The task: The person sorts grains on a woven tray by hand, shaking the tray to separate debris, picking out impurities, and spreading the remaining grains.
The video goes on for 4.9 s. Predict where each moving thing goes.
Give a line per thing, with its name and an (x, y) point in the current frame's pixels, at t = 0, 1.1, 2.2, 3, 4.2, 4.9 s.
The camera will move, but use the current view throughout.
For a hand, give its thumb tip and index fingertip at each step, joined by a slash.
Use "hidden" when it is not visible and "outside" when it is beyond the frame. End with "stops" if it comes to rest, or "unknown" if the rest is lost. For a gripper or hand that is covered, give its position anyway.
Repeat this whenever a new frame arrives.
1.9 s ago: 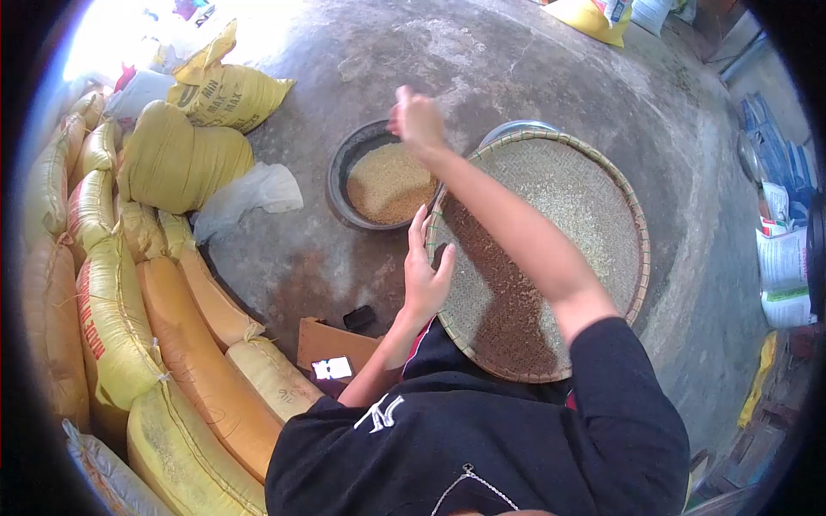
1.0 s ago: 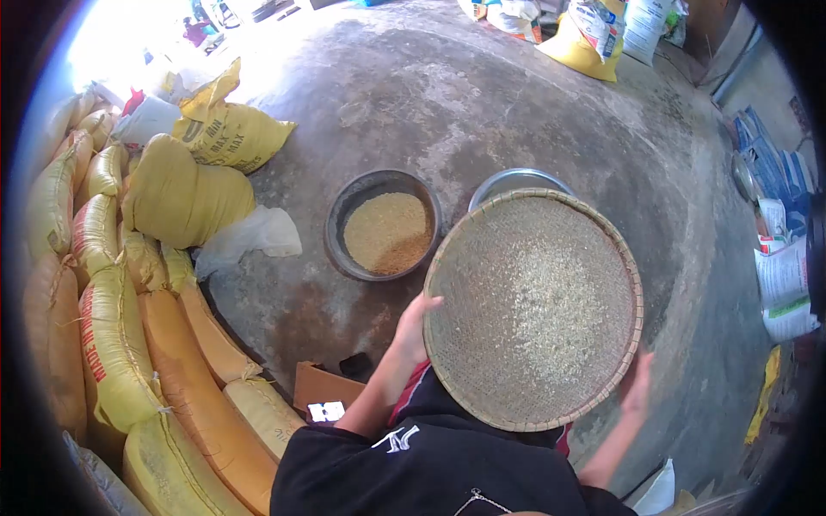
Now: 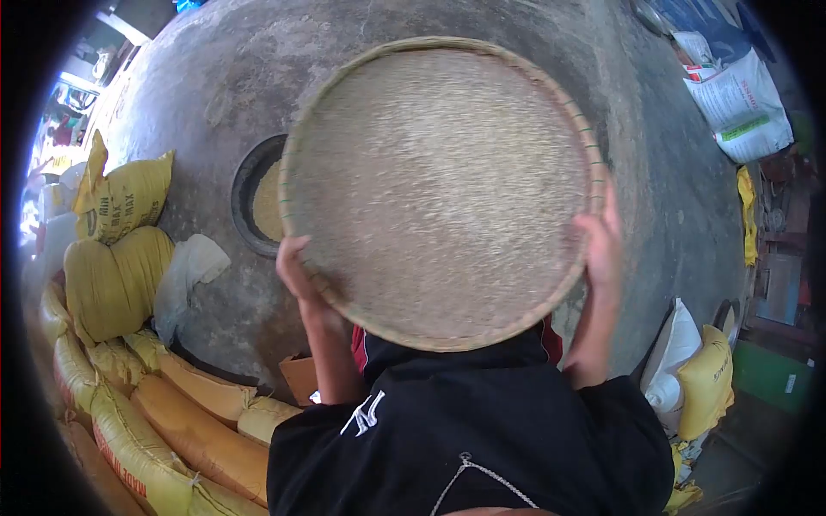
left hand: (321, 245)/(332, 214) (337, 281)/(341, 239) (335, 274)/(342, 232) stops
right hand: (593, 216)/(604, 170) (469, 207)/(472, 202) (487, 235)/(488, 230) (508, 227)/(502, 229) (494, 242)/(496, 235) (525, 233)/(528, 247)

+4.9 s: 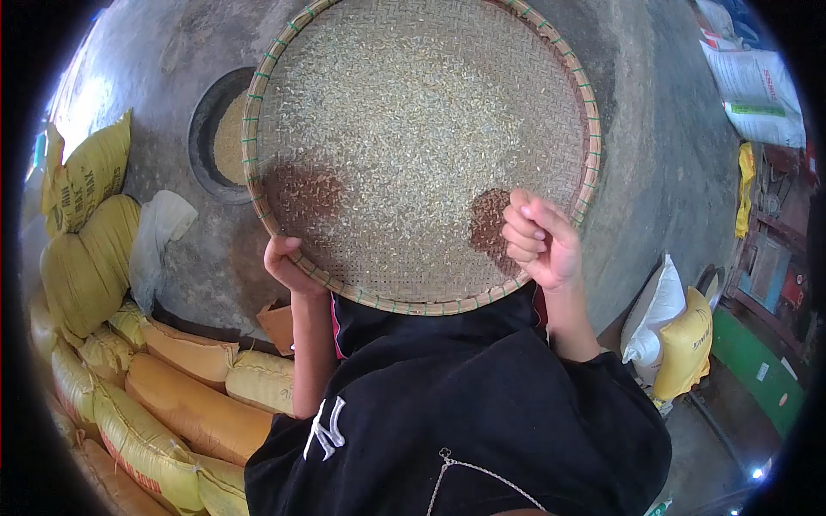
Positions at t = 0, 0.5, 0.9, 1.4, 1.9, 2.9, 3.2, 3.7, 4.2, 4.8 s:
right hand: (533, 201)/(535, 218) (555, 204)/(546, 226) (486, 214)/(475, 211) (468, 222)/(472, 217) (468, 224)/(473, 216) (455, 244)/(445, 214) (482, 193)/(467, 160) (479, 191)/(478, 155) (481, 153)/(484, 145) (469, 150)/(477, 147)

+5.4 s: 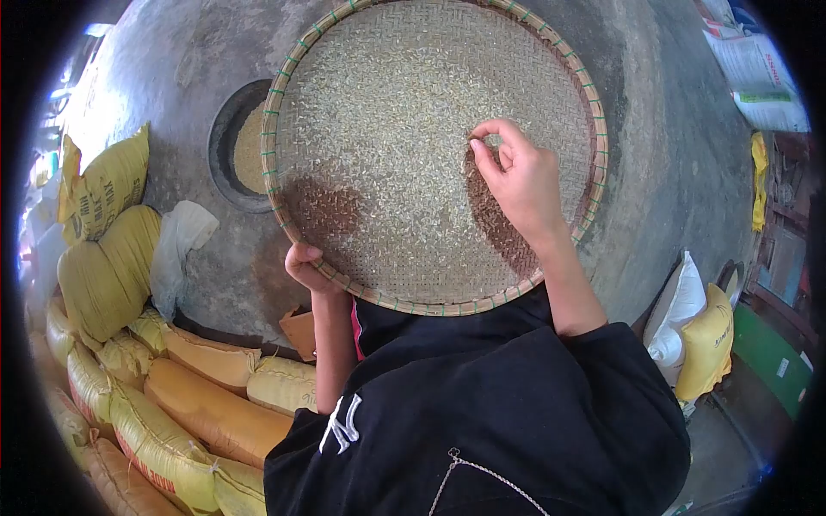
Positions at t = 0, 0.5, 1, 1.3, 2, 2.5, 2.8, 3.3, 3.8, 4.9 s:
right hand: (478, 147)/(485, 141) (488, 151)/(492, 148) (485, 148)/(488, 148) (480, 152)/(487, 147) (505, 151)/(493, 154) (476, 153)/(481, 152) (495, 148)/(497, 155) (509, 165)/(503, 163) (498, 168)/(503, 164) (548, 143)/(537, 142)

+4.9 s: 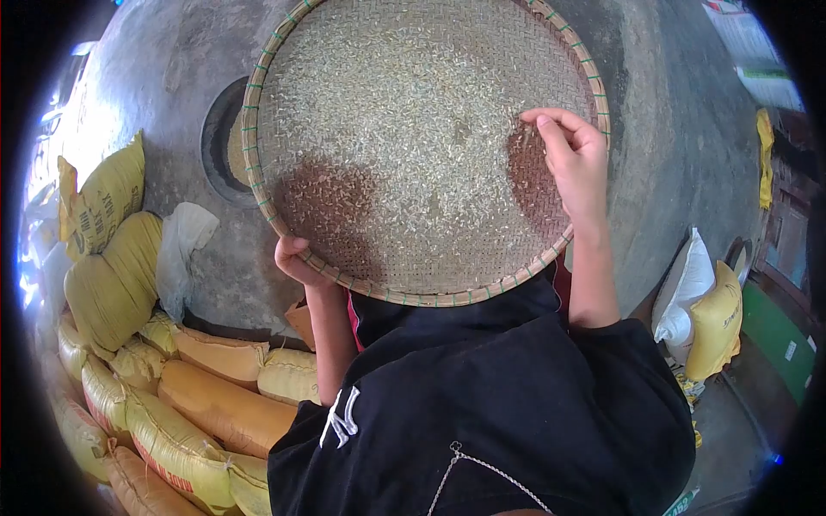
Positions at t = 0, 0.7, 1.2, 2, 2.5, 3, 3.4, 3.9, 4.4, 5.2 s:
right hand: (540, 120)/(527, 119) (520, 121)/(522, 121) (515, 82)/(505, 89) (516, 82)/(519, 87) (538, 125)/(540, 145) (594, 104)/(601, 153) (636, 124)/(587, 157) (523, 78)/(551, 125) (481, 266)/(484, 259) (511, 254)/(515, 254)

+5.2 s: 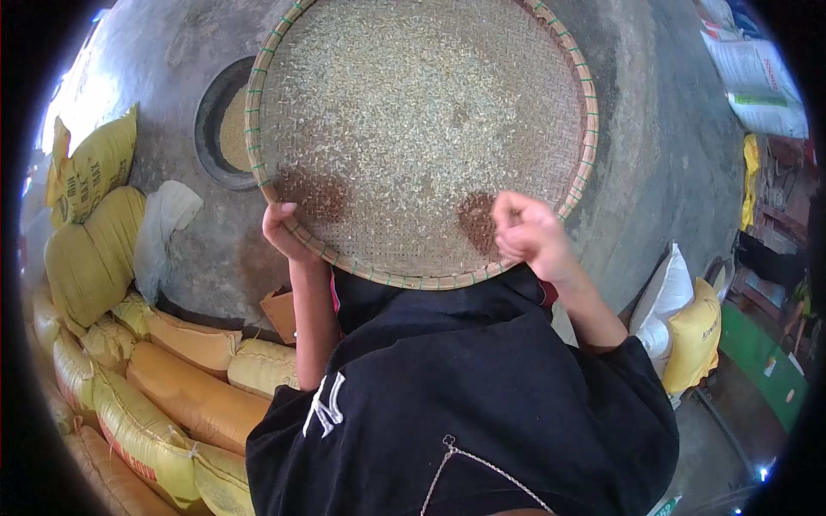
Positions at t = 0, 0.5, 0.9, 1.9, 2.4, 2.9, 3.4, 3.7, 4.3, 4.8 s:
round woven bamboo tray: (422, 123) (422, 124) (424, 124) (429, 126) (424, 127) (414, 123) (409, 127) (403, 119) (389, 120) (402, 120)
left hand: (283, 206)/(295, 167) (281, 205)/(297, 164) (285, 205)/(299, 162) (291, 207)/(302, 165) (293, 209)/(298, 162) (290, 209)/(298, 160) (294, 214)/(297, 167) (306, 231)/(308, 175) (313, 245)/(318, 184) (312, 238)/(317, 179)
right hand: (502, 230)/(505, 232) (611, 214)/(618, 213) (627, 213)/(614, 225) (546, 216)/(552, 215) (563, 164)/(567, 190) (546, 92)/(520, 99) (473, 123)/(474, 155) (478, 78)/(442, 78) (417, 62)/(400, 52) (411, 95)/(398, 82)

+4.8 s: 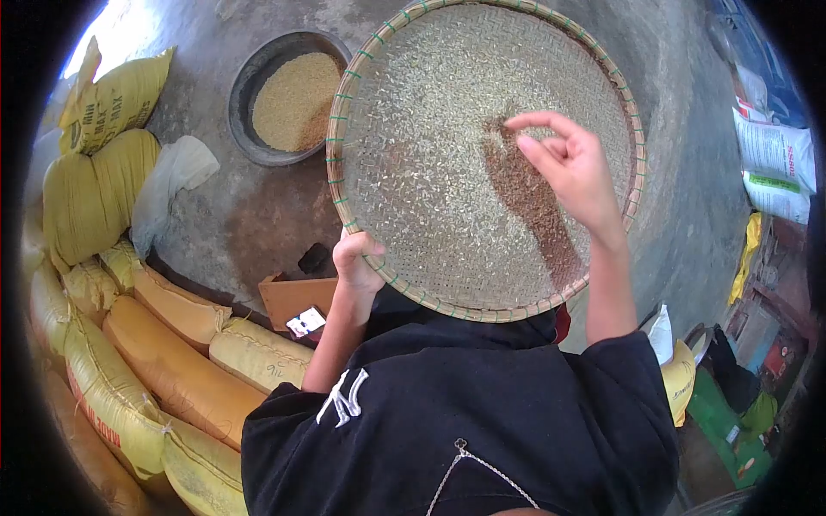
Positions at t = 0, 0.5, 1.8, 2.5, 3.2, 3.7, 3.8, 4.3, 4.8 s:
right hand: (520, 146)/(507, 127) (467, 107)/(470, 105) (519, 92)/(527, 108) (525, 112)/(524, 112) (604, 99)/(605, 119) (540, 117)/(541, 117) (539, 118)/(541, 120) (583, 95)/(573, 105) (551, 94)/(544, 95)

